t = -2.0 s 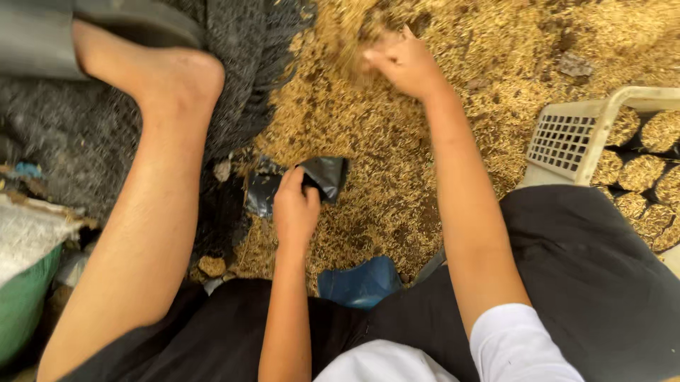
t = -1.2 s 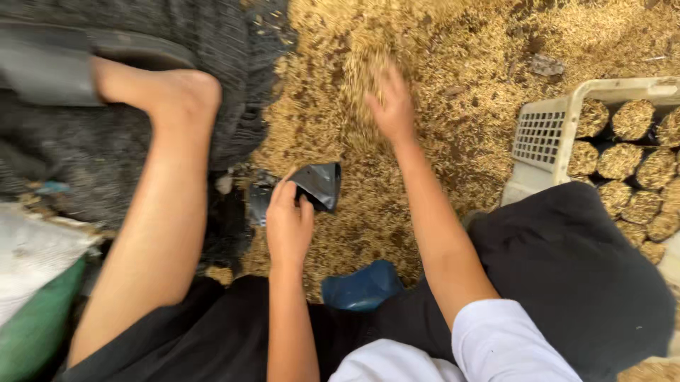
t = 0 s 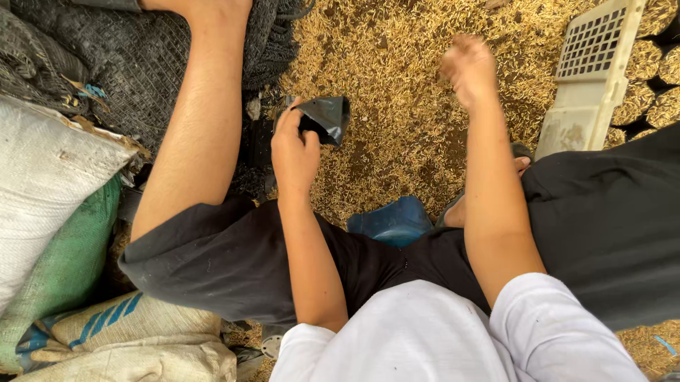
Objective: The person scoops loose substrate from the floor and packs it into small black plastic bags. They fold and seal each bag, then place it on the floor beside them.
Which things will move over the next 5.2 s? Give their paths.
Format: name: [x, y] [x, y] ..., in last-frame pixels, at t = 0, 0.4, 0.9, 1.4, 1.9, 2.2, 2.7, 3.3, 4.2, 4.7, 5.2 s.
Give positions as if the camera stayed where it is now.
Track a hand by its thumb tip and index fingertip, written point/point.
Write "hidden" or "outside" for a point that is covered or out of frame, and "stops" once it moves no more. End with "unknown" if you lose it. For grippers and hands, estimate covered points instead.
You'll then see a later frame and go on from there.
small black plastic bag: [323, 119] [314, 126] [326, 124] [335, 119] [346, 120] [332, 130] [343, 125] [368, 112] [341, 102] [307, 100] [332, 96]
left hand: [305, 129]/[303, 104] [297, 136]/[296, 117] [307, 133]/[305, 111] [316, 127]/[313, 105] [327, 129]/[325, 107] [316, 137]/[313, 114] [329, 130]/[332, 107] [357, 124]/[360, 98] [340, 116]/[327, 81] [311, 114]/[288, 85] [328, 117]/[316, 81]
right hand: [451, 49]/[466, 31] [415, 85]/[430, 97] [445, 76]/[458, 70] [442, 81]/[453, 66] [435, 79]/[440, 74] outside [366, 148]/[368, 99] [384, 100]/[394, 80] [391, 131]/[402, 112] [357, 111]/[358, 95] [363, 142]/[358, 97]

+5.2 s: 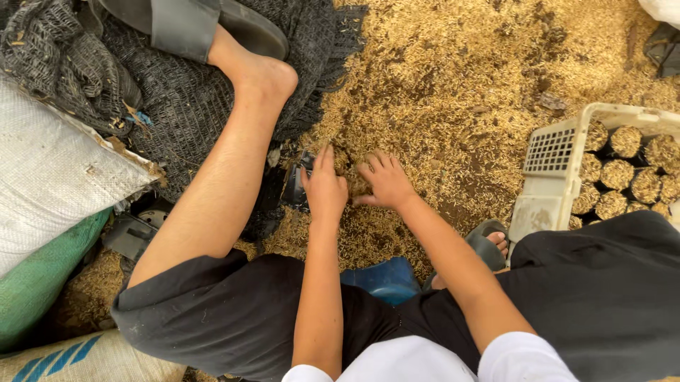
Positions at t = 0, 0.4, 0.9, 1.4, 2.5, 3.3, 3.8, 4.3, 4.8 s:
small black plastic bag: [340, 161] [380, 187] [381, 182] [373, 186] [368, 182] [365, 183] [363, 185] stops
left hand: [334, 178]/[328, 147] [367, 201]/[376, 168] [368, 196]/[367, 165] [361, 192]/[362, 167] [280, 96]/[250, 68] [358, 179]/[347, 168] [348, 178]/[347, 176] [349, 174]/[345, 173] [355, 177]/[348, 184]
right hand: [358, 205]/[359, 165] [396, 208]/[380, 199] [379, 175]/[377, 166] [381, 199]/[387, 181] [378, 182]/[373, 172] [383, 176]/[375, 171] [393, 204]/[408, 174] [382, 198]/[381, 192] [374, 214]/[377, 180]

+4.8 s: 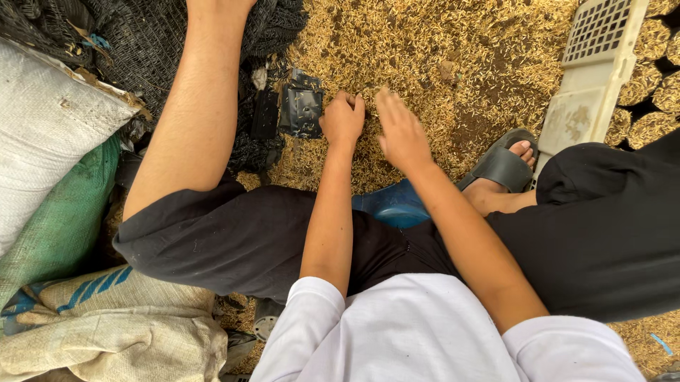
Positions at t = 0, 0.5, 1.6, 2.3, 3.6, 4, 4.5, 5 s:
small black plastic bag: [368, 106] [371, 102] [370, 104] [369, 110] [369, 110] [362, 126] [363, 118] [373, 119]
left hand: [361, 94]/[354, 104] [369, 98]/[364, 103] [367, 112]/[363, 107] [364, 104]/[364, 83] [377, 97]/[372, 87] [355, 103]/[356, 99] [371, 110]/[369, 102] [374, 104]/[374, 101]
right hand: [384, 134]/[383, 93] [389, 126]/[374, 103] [391, 130]/[390, 126] [377, 127]/[386, 97] [368, 156]/[364, 123] [362, 162]/[351, 138] [367, 149]/[360, 125] [374, 153]/[370, 122]

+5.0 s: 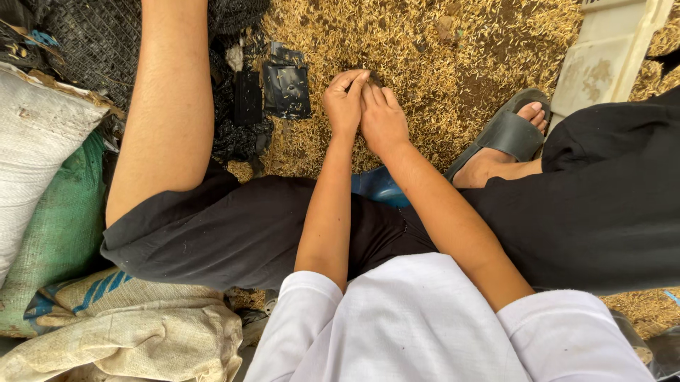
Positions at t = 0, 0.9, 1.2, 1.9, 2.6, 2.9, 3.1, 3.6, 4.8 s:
small black plastic bag: [368, 86] [346, 92] [342, 93] [347, 98] [349, 101] [354, 111] [355, 114] [353, 126] [369, 111]
left hand: [367, 70]/[368, 66] [362, 83]/[326, 75] [361, 92]/[336, 68] [347, 106]/[339, 77] [340, 88]/[341, 85] [343, 96]/[343, 97] [345, 102]/[348, 101] [348, 106]/[348, 107] [353, 102]/[345, 99]
right hand: [373, 123]/[366, 89] [349, 116]/[354, 105] [363, 86]/[363, 81] [365, 95]/[363, 87] [362, 101]/[365, 98] [369, 107]/[370, 105] [371, 111]/[371, 108] [374, 119]/[370, 118] [387, 115]/[388, 104]

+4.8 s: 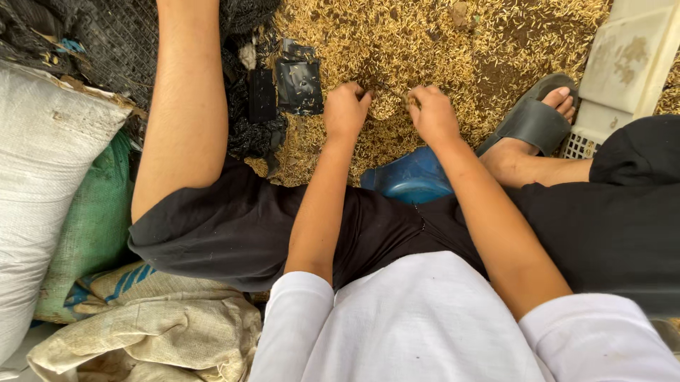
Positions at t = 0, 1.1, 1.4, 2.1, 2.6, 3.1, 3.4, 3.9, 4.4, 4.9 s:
small black plastic bag: [387, 104] [384, 99] [382, 96] [379, 98] [393, 99] [393, 97] [386, 96] [396, 103] [412, 110] [385, 99]
left hand: [370, 95]/[362, 93] [385, 100]/[379, 80] [388, 98]/[372, 72] [370, 83]/[369, 71] [395, 93]/[393, 78] [376, 75]/[377, 79] [385, 97]/[370, 102] [394, 116]/[390, 121] [397, 100]/[397, 109] [386, 90]/[383, 76]
right hand: [405, 107]/[406, 96] [455, 62]/[452, 59] [532, 12]/outside [396, 122]/[393, 96] [395, 146]/[394, 101] [393, 140]/[391, 99] [396, 139]/[384, 105] [412, 132]/[399, 114] [427, 139]/[417, 124] [395, 157]/[392, 116]

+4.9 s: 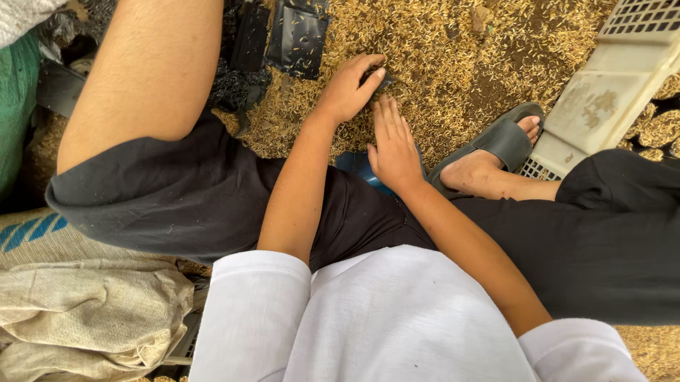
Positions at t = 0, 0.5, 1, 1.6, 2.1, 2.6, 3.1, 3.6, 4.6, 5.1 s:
left hand: [380, 74]/[378, 58] [389, 75]/[383, 63] [379, 74]/[379, 72] [360, 45]/[366, 58] [367, 85]/[355, 91] [383, 60]/[383, 53] [346, 46]/[346, 49] [378, 68]/[379, 61] [360, 53]/[351, 59] [387, 74]/[388, 69]
right hand: [372, 144]/[379, 103] [363, 134]/[374, 93] [353, 140]/[366, 88] [372, 119]/[373, 86] [370, 119]/[364, 92] [368, 98]/[389, 92] [338, 128]/[348, 93] [358, 115]/[372, 80] [366, 117]/[381, 91] [345, 125]/[379, 81]

